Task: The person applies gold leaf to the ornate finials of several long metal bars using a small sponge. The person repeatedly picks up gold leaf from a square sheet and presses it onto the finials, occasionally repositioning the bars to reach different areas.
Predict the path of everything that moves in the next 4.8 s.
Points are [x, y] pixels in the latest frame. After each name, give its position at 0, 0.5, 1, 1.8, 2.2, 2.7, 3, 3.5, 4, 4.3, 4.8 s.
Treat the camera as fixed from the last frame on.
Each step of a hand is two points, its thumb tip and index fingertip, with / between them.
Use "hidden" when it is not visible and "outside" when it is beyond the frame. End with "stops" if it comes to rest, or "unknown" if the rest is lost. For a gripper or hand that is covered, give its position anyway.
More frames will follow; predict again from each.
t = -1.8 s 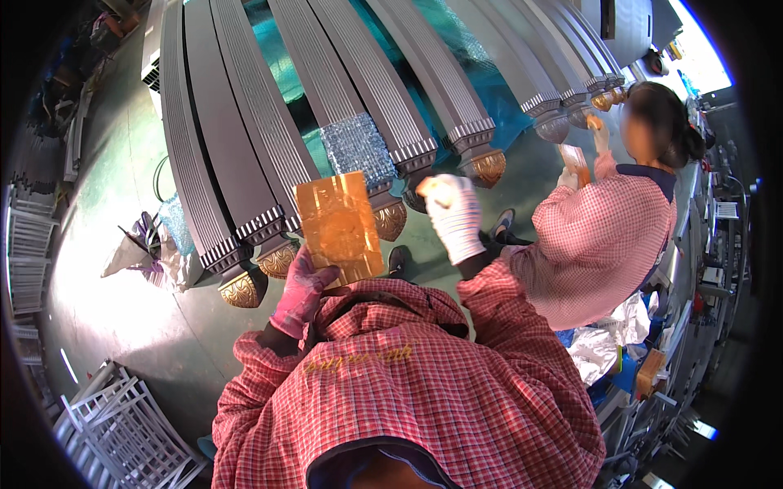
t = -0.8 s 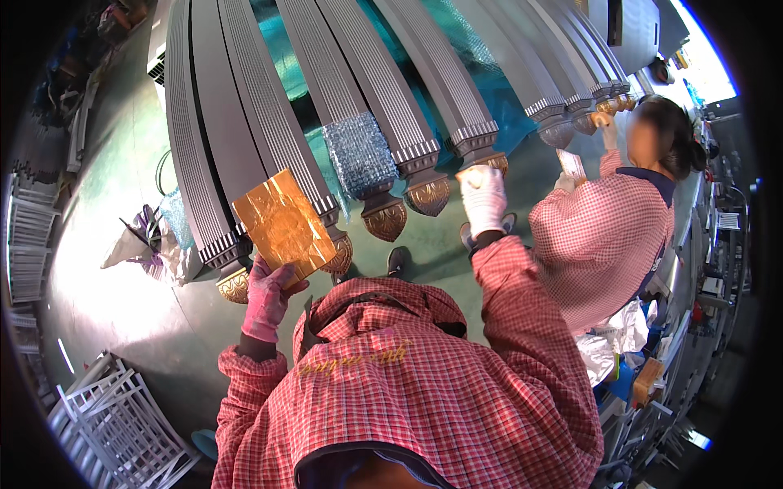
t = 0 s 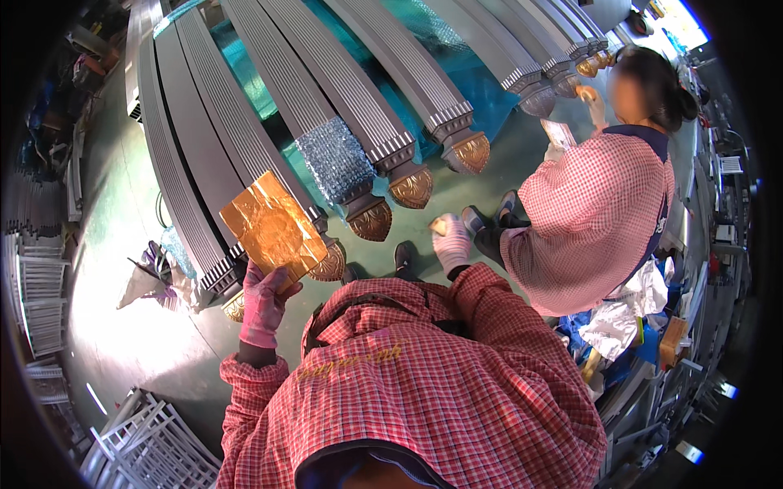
square gold-coated sheet: [273, 230] [344, 223] [490, 336] [558, 429] [546, 439] [533, 463] [530, 472] stops
small sponge brush applicator: [439, 225] [431, 244] [470, 369] [496, 480] hidden hidden hidden hidden hidden hidden hidden
left hand: [279, 268]/[270, 246] [329, 259]/[330, 238] [460, 352]/[474, 328] [548, 427]/[549, 424] [535, 442]/[538, 436] [523, 467]/[527, 460] [523, 474]/[524, 467] stops
right hand: [430, 227]/[439, 213] [427, 250]/[442, 239] [480, 329]/[479, 316] [503, 483]/[494, 487] outside outside outside outside stops

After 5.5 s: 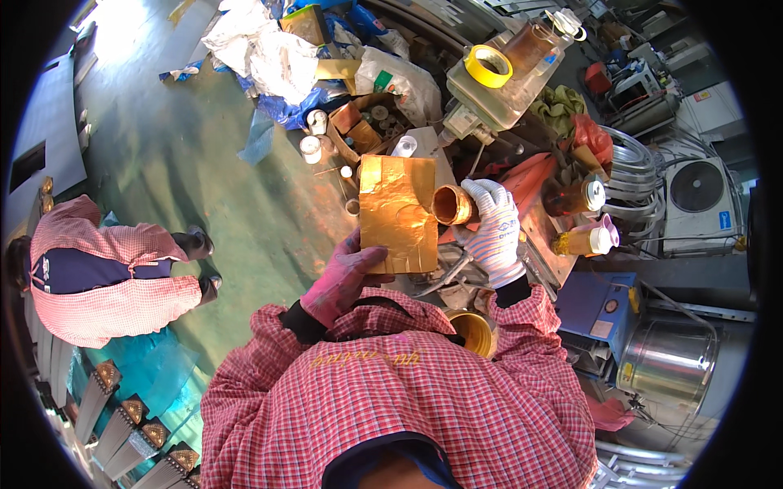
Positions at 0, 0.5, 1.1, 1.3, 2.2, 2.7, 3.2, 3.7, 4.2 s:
square gold-coated sheet: [399, 214] [400, 213] [394, 219] [378, 229] [188, 385] [159, 441] [146, 438] [157, 453] [163, 465]
small sponge brush applicator: hidden hidden hidden hidden hidden [121, 360] [126, 424] [101, 362] [116, 367]
small gold paint cup: [455, 205] [477, 212] [547, 230] [548, 224] hidden hidden hidden hidden hidden
left hand: [384, 247]/[382, 226] [383, 251]/[384, 230] [388, 259]/[382, 238] [377, 271]/[367, 248] [211, 407]/[204, 388] [176, 454]/[171, 440] [157, 449]/[157, 439] [170, 462]/[169, 456] [172, 470]/[173, 468]
right hand: [460, 223]/[466, 183] [457, 226]/[479, 203] [535, 226]/[549, 227] [535, 225]/[548, 228] [240, 366]/[230, 365] [123, 360]/[117, 352] [128, 420]/[121, 425] [107, 365]/[96, 359] [117, 363]/[110, 363]

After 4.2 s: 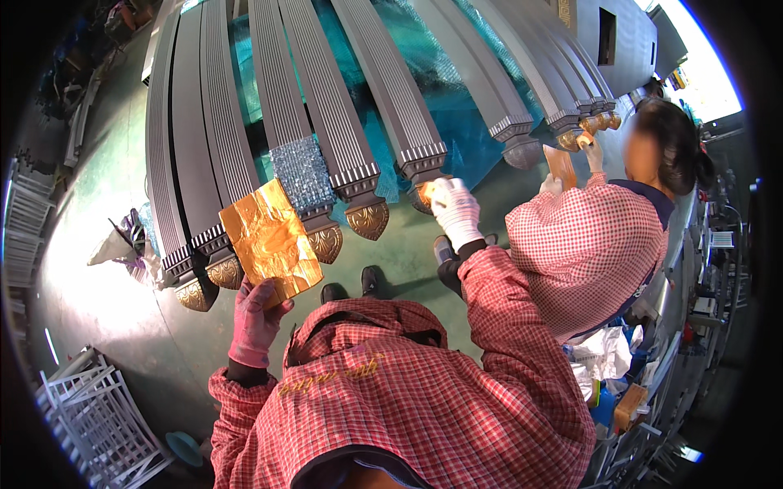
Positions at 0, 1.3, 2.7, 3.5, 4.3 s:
square gold-coated sheet: [270, 242] [266, 236] [236, 257] [216, 255] [213, 250]
small sponge brush applicator: [429, 192] [463, 220] [383, 206] [401, 207] [394, 214]
left hand: [266, 281]/[265, 265] [261, 280]/[259, 264] [232, 293]/[233, 275] [214, 293]/[215, 280] [210, 288]/[211, 276]
right hand: [434, 200]/[439, 187] [452, 223]/[465, 216] [379, 213]/[388, 195] [400, 216]/[410, 200] [396, 222]/[407, 209]

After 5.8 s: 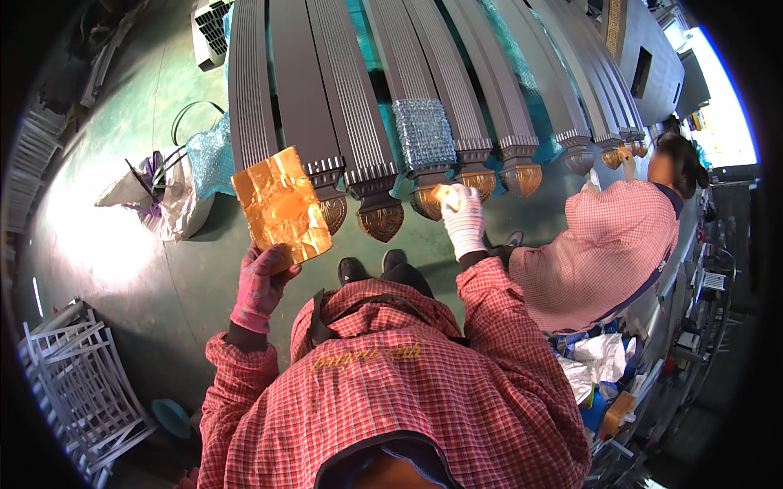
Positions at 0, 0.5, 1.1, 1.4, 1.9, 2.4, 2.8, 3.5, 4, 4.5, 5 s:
square gold-coated sheet: [281, 210] [249, 229] [255, 225] [238, 218] [181, 238] [183, 233] [218, 229] [232, 239] [203, 243] [203, 237] [201, 232]
small sponge brush applicator: [445, 194] [427, 189] [429, 216] [447, 197] [428, 202] [376, 214] [420, 206] [402, 217] [416, 199] [415, 247] [409, 221]
left hand: [275, 247]/[275, 232] [253, 270]/[250, 255] [257, 268]/[255, 255] [237, 263]/[235, 249] [183, 277]/[183, 264] [183, 271]/[185, 257] [212, 265]/[218, 249] [224, 274]/[227, 257] [200, 280]/[202, 264] [199, 276]/[201, 260] [195, 273]/[198, 258]
right hand: [446, 202]/[454, 187] [426, 195]/[434, 180] [428, 225]/[438, 209] [445, 205]/[458, 190] [419, 210]/[427, 199] [379, 219]/[387, 206] [418, 212]/[426, 201] [397, 224]/[410, 207] [414, 202]/[422, 189] [407, 247]/[418, 238] [406, 227]/[419, 218]

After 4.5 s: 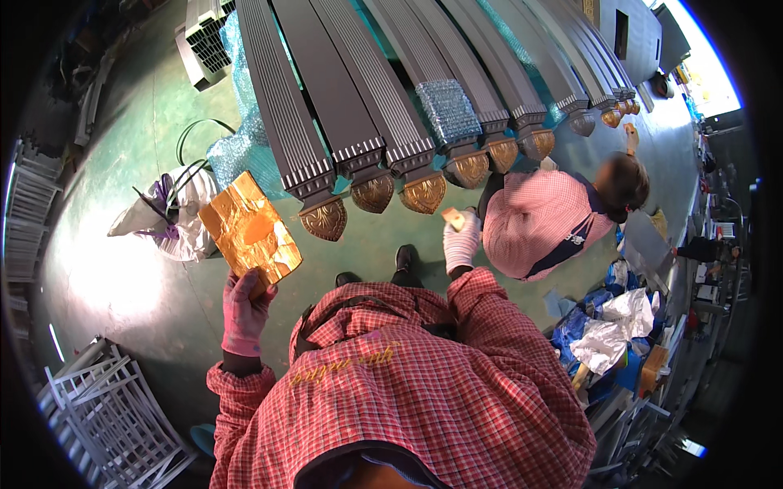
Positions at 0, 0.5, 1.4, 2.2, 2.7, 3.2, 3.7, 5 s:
square gold-coated sheet: [250, 231] [246, 227] [285, 231] [234, 231] [212, 229] [210, 226] [206, 235] [194, 252]
small sponge brush applicator: [454, 219] [445, 195] [359, 194] [397, 176] [409, 207] [405, 185] [397, 216] [355, 193]
left hand: [250, 271]/[248, 257] [245, 269]/[245, 255] [282, 267]/[285, 250] [237, 265]/[236, 254] [212, 267]/[213, 253] [209, 263]/[210, 250] [208, 268]/[210, 256] [197, 283]/[198, 271]
right hand: [446, 220]/[455, 210] [443, 201]/[454, 191] [364, 206]/[360, 179] [390, 183]/[396, 168] [396, 211]/[408, 199] [400, 196]/[414, 186] [392, 221]/[401, 204] [351, 204]/[355, 186]

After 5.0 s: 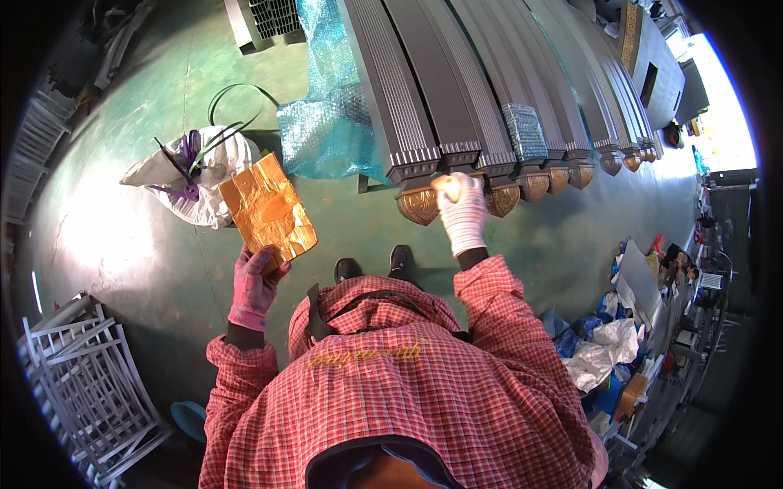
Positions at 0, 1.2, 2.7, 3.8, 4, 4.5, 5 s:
square gold-coated sheet: [268, 210] [294, 196] [495, 165] [445, 179] [434, 197] [422, 207] [432, 181]
small sponge brush applicator: [445, 186] [429, 228] hidden hidden hidden hidden hidden
long gray metal bar with ornate finial: [536, 93] [536, 93] [536, 93] [531, 80] [529, 75] [531, 88] [541, 82]
left hand: [266, 246]/[266, 233] [286, 230]/[287, 216] [483, 196]/[480, 181] [459, 223]/[443, 211] [454, 242]/[433, 228] [444, 253]/[422, 240] [449, 222]/[432, 212]
right hand: [439, 195]/[447, 180] [428, 236]/[441, 227] [502, 171]/[479, 163] [525, 140]/[542, 119] [525, 138]/[543, 116] [549, 134]/[541, 120] [538, 120]/[551, 101]

